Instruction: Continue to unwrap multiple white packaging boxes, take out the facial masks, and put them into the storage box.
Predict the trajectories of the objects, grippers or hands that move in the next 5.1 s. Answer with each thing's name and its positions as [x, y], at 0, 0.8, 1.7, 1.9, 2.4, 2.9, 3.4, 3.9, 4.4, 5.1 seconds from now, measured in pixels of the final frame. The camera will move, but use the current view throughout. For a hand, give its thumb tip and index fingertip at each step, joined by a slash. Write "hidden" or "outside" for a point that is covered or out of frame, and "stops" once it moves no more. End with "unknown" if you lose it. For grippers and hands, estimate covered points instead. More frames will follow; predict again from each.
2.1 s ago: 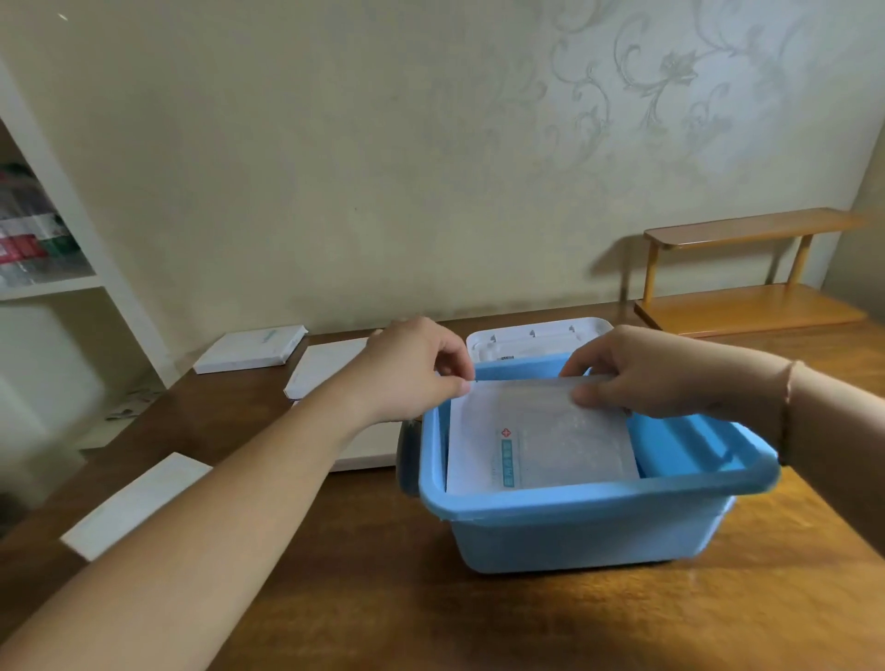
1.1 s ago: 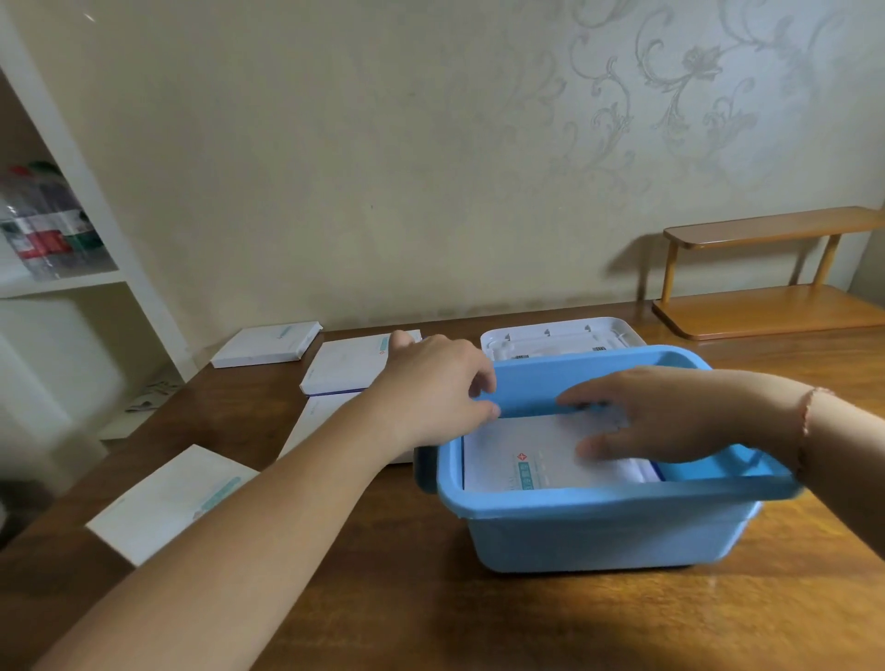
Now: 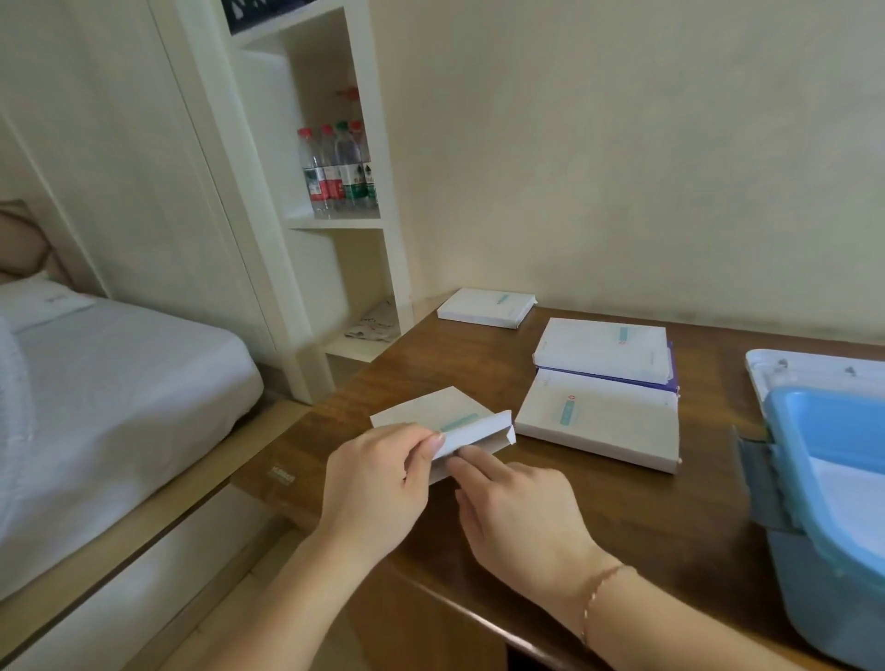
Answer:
white facial mask sachet: hidden [496, 521] [806, 341] [878, 362] outside outside [862, 500] stops
white mask packaging box: [440, 422] [442, 427] [452, 431] [452, 431] [452, 431] [452, 431] [452, 431] [452, 431] [448, 422] [459, 438]
left hand: [435, 428]/[438, 446] [480, 475]/[474, 441] [797, 323]/[828, 303] [858, 299]/[878, 273] outside [883, 430]/[867, 431] outside [427, 529]/[439, 460] [384, 418]/[416, 407] [401, 363]/[414, 353]
right hand: [459, 505]/[444, 478] [531, 602]/[520, 578] outside outside outside outside outside [526, 520]/[519, 432] [512, 409]/[501, 394] [509, 359]/[501, 356]

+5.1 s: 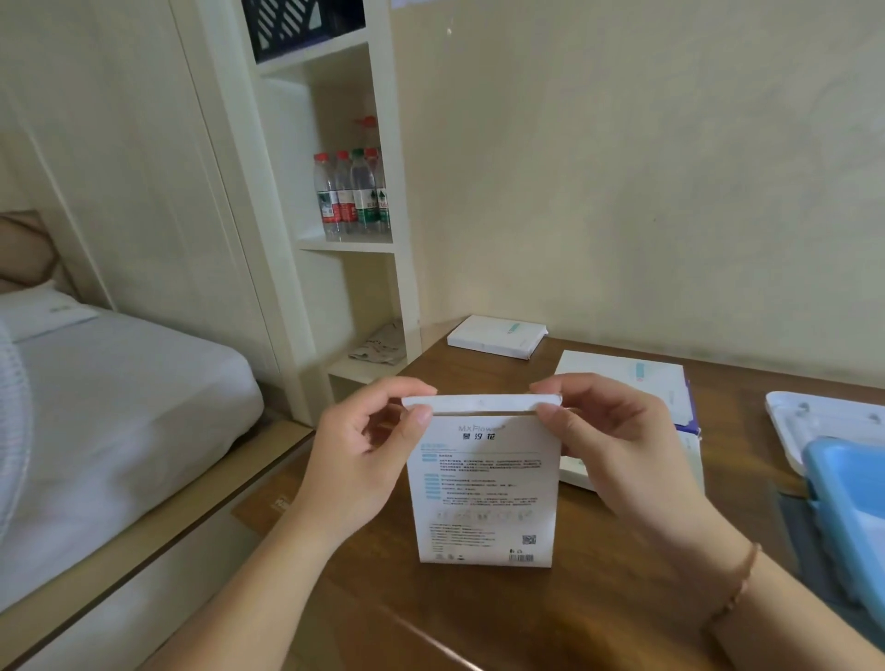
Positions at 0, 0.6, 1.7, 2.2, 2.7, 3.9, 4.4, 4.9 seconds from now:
white mask packaging box: [484, 484] [484, 490] [491, 499] [489, 504] [481, 500] [628, 442] [615, 443] [640, 444]
left hand: [426, 404]/[439, 392] [430, 417]/[433, 408] [440, 422]/[437, 423] [442, 433]/[439, 425] [444, 430]/[465, 406] [539, 417]/[555, 400] [520, 365]/[507, 336] [528, 358]/[512, 351]
right hand: [538, 403]/[530, 398] [534, 428]/[534, 431] [471, 411]/[471, 419] [467, 430]/[472, 403] [490, 452]/[482, 442] [622, 486]/[608, 452] [570, 460]/[574, 462] [539, 395]/[547, 433]

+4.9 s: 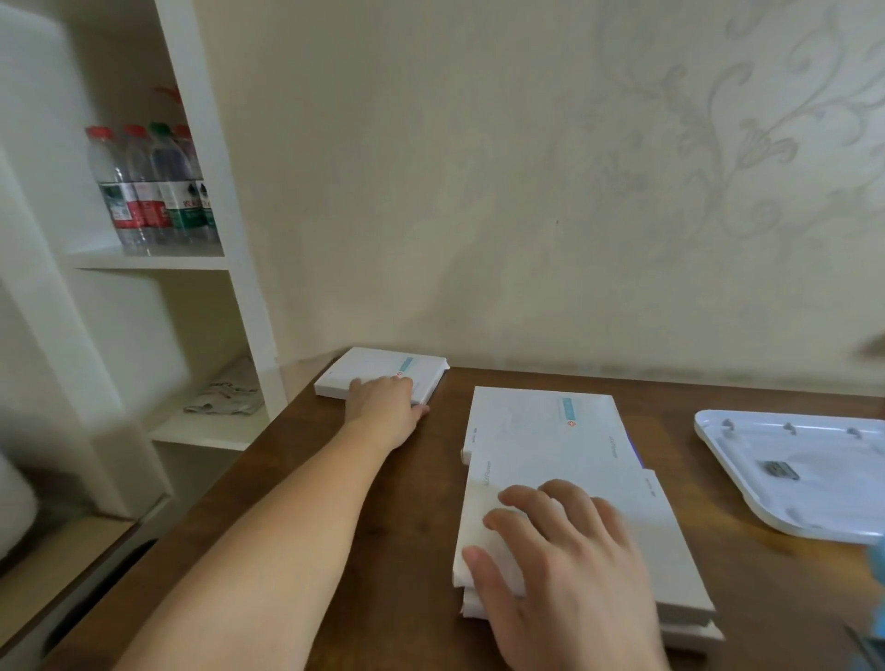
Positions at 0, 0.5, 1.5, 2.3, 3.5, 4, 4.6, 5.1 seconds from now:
white mask packaging box: [383, 374] [306, 548] hidden hidden hidden hidden hidden hidden
left hand: [429, 403]/[407, 394] [373, 593]/[360, 540] unknown
right hand: [474, 513]/[483, 549] outside/[387, 637] outside outside outside outside unknown

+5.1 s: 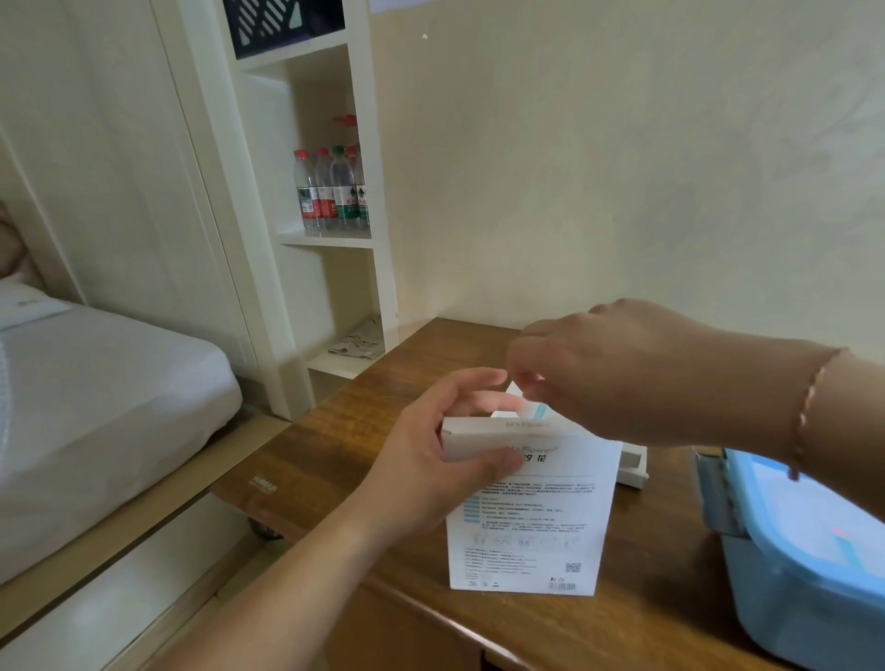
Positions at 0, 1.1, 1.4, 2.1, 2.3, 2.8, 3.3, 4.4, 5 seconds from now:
white mask packaging box: [528, 506] [530, 508] [531, 509] [529, 506] [528, 506] [535, 505] [519, 501] [394, 494] [376, 463]
left hand: [518, 460]/[505, 383] [522, 461]/[508, 380] [528, 459]/[489, 348] [527, 457]/[499, 377] [529, 458]/[500, 376] [526, 458]/[446, 394] [522, 512]/[489, 441] [485, 579]/[457, 506] [464, 549]/[456, 520]
right hand: [510, 375]/[499, 374] [519, 369]/[509, 386] [506, 394]/[512, 405] [568, 437]/[572, 427] [551, 426]/[531, 407] [577, 399]/[569, 406] [548, 351]/[551, 345] [458, 509]/[454, 525] [547, 503]/[551, 475]

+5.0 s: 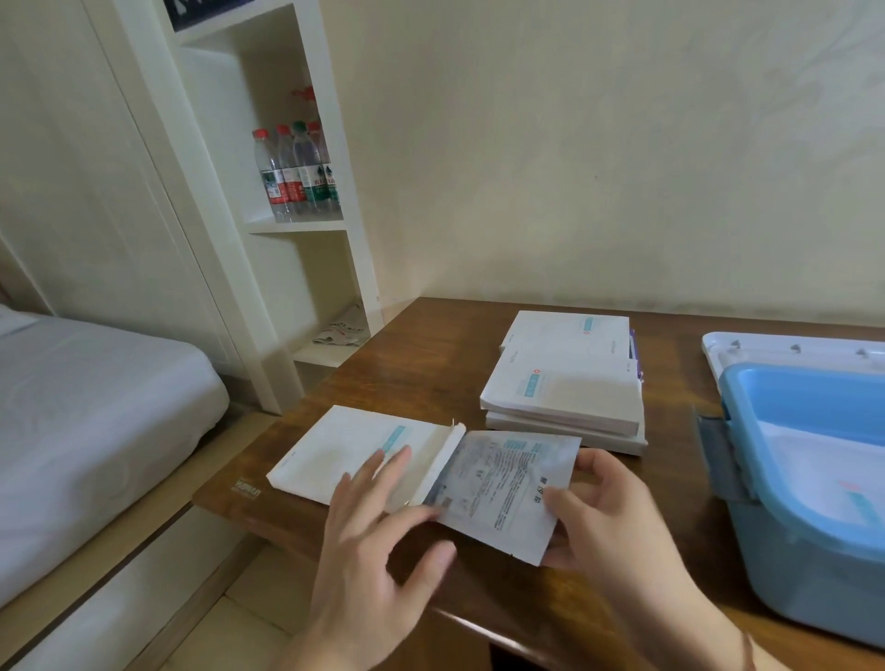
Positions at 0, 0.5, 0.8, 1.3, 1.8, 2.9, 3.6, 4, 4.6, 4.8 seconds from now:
white facial mask sachet: [505, 491] [523, 396] [777, 366] [861, 450] [832, 497] [822, 474] stops
white facial mask sachet: hidden hidden hidden hidden hidden hidden [415, 472] [423, 514] [449, 438] [517, 432]
white mask packaging box: [362, 457] [361, 456] [361, 456] [361, 456] [361, 456] [361, 451] [372, 453] [364, 447] [328, 448] [328, 448]
left hand: [460, 541]/[450, 511] [536, 403]/[533, 407] [853, 347]/[854, 304] [809, 356]/[833, 352] [796, 418]/[796, 420] [367, 453]/[366, 496] [350, 456]/[350, 489] [375, 487]/[375, 490] [427, 449]/[423, 422] [476, 424]/[466, 385]
right hand: [544, 484]/[547, 454] [801, 509]/[779, 464] outside outside outside [427, 497]/[411, 490] [414, 505]/[401, 488] [468, 557]/[469, 549] [531, 484]/[579, 394] [583, 507]/[589, 421]

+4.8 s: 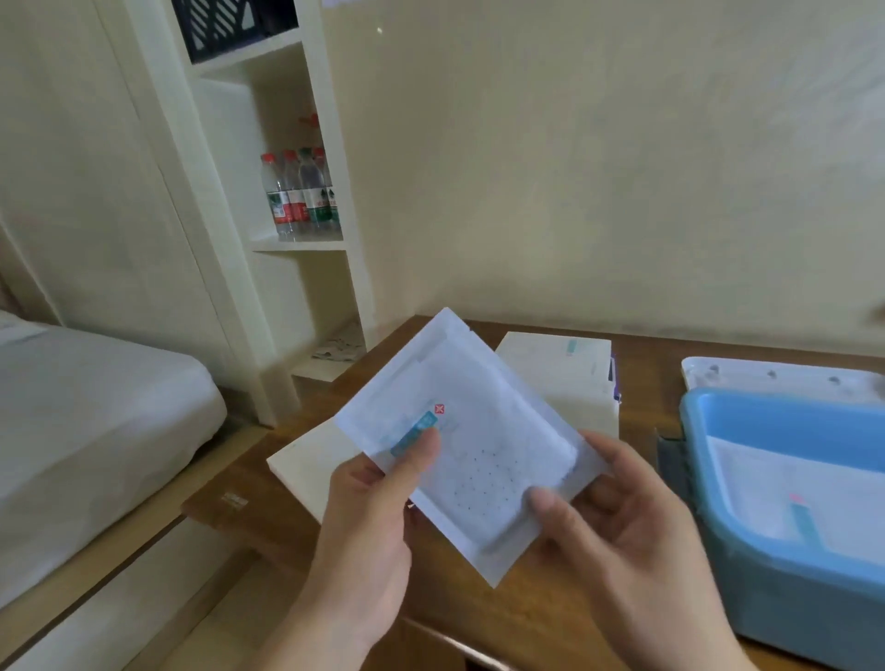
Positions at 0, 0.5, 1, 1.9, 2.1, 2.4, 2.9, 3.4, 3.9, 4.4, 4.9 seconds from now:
white facial mask sachet: [470, 445] [845, 390] [845, 512] [770, 484] stops
white facial mask sachet: hidden hidden hidden hidden hidden hidden hidden [384, 483] [390, 536] [415, 504] [469, 404]
white mask packaging box: [312, 468] [312, 468] [312, 468] [312, 468] [312, 468] [350, 462] [355, 445] [351, 450] [340, 456] [306, 466] [306, 466]
left hand: [436, 438]/[432, 402] [743, 326]/[761, 293] [757, 429]/[758, 416] [586, 446]/[577, 418] [473, 473]/[472, 442] [424, 509]/[416, 453] [356, 454]/[361, 469] [361, 458]/[367, 473] [378, 500]/[387, 474] [440, 496]/[418, 488] [427, 357]/[429, 349]
right hand: [529, 516]/[545, 438] outside outside [624, 443]/[610, 387] [452, 472]/[443, 432] [413, 526]/[411, 513] [369, 526]/[350, 495] [394, 532]/[387, 534] [420, 550]/[417, 552] [442, 453]/[434, 452] [518, 424]/[537, 380]

